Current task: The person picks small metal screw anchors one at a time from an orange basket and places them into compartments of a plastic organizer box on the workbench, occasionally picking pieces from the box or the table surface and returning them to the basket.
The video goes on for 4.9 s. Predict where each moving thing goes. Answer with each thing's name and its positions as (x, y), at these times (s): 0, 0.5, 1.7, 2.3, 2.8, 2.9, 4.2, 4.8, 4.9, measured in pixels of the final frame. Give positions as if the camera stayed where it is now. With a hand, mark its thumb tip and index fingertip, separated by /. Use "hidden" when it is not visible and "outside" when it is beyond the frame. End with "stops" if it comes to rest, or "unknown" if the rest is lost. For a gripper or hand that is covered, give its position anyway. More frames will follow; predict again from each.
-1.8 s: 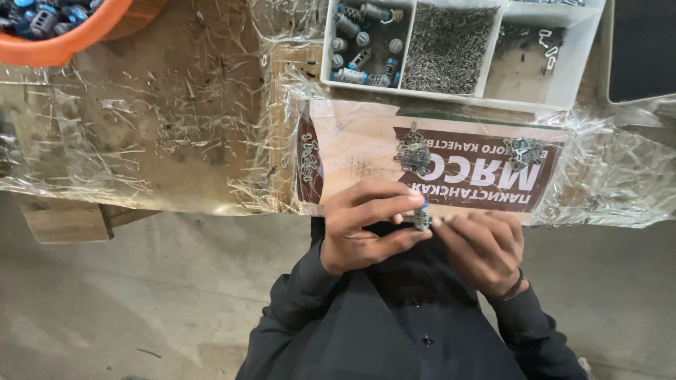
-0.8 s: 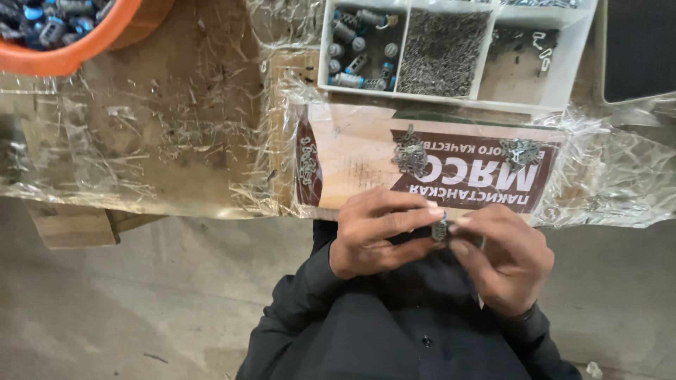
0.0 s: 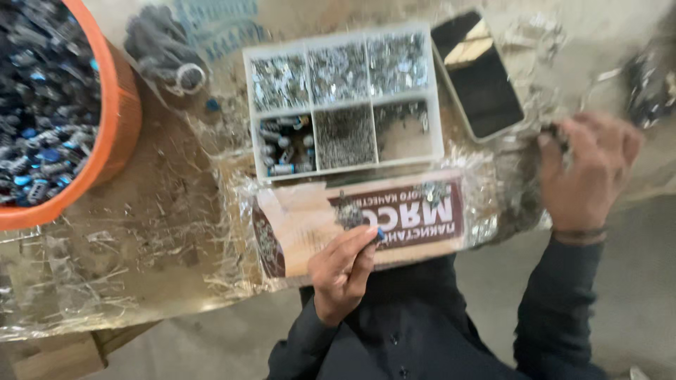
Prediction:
black-headed key set: (556, 138) (404, 227) hidden hidden hidden hidden hidden hidden hidden
black-headed key set: hidden (655, 63) hidden (638, 65) (526, 152) (458, 186) (544, 145) (532, 141) (532, 141)
grey lock cylinder with blue cap: hidden hidden hidden hidden hidden hidden hidden (389, 183) (378, 192)
left hand: (371, 244)/(370, 229) (363, 236)/(360, 223) (342, 245)/(323, 233) (329, 236)/(317, 226) (362, 233)/(351, 218) (379, 239)/(369, 219) (286, 144)/(283, 125) (380, 217)/(391, 194) (374, 207)/(379, 182)
right hand: (547, 138)/(564, 131) (402, 230)/(404, 219) (421, 122)/(416, 95) (633, 76)/(663, 59) (554, 147)/(546, 129) (472, 189)/(465, 175) (533, 150)/(547, 139) (393, 188)/(383, 170) (386, 187)/(371, 172)

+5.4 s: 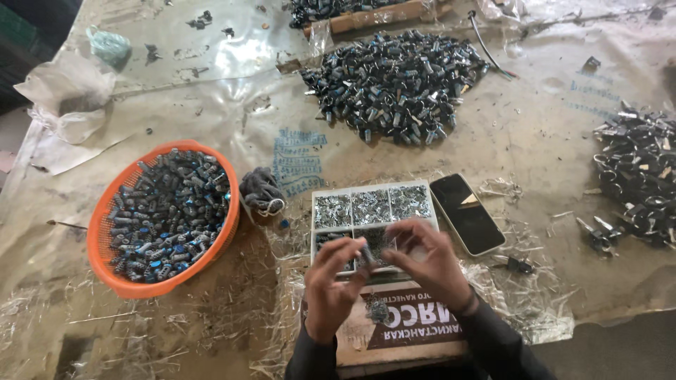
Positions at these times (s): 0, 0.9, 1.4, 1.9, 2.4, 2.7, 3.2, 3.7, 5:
grey lock cylinder with blue cap: (367, 256) (359, 245) (362, 244) (365, 243) (368, 244) (367, 242) (367, 244) stops
left hand: (374, 268)/(365, 241) (364, 252)/(355, 232) (366, 256)/(356, 234) stops
right hand: (387, 256)/(386, 240) (370, 232)/(373, 229) (379, 230)/(377, 223) (374, 236)/(372, 237) (377, 241)/(374, 237) (381, 243)/(376, 233) (382, 242)/(381, 229) (382, 245)/(382, 226) (377, 246)/(378, 215)

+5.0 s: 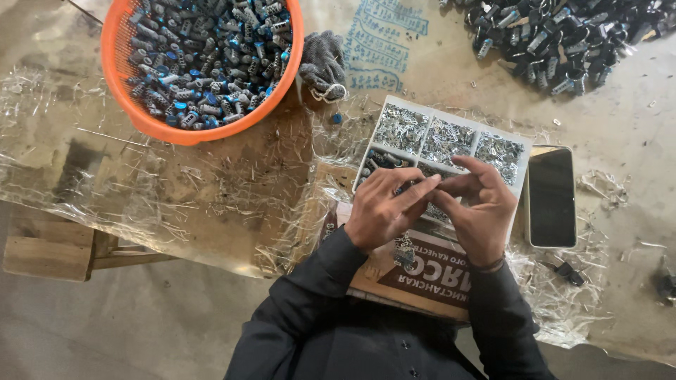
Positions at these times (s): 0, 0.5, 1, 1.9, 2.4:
left hand: (425, 200)/(438, 178) (426, 197)/(433, 170) stops
right hand: (435, 193)/(455, 159) (440, 177)/(444, 172) (444, 184)/(446, 182) (437, 187)/(441, 180) (440, 191)/(441, 184)

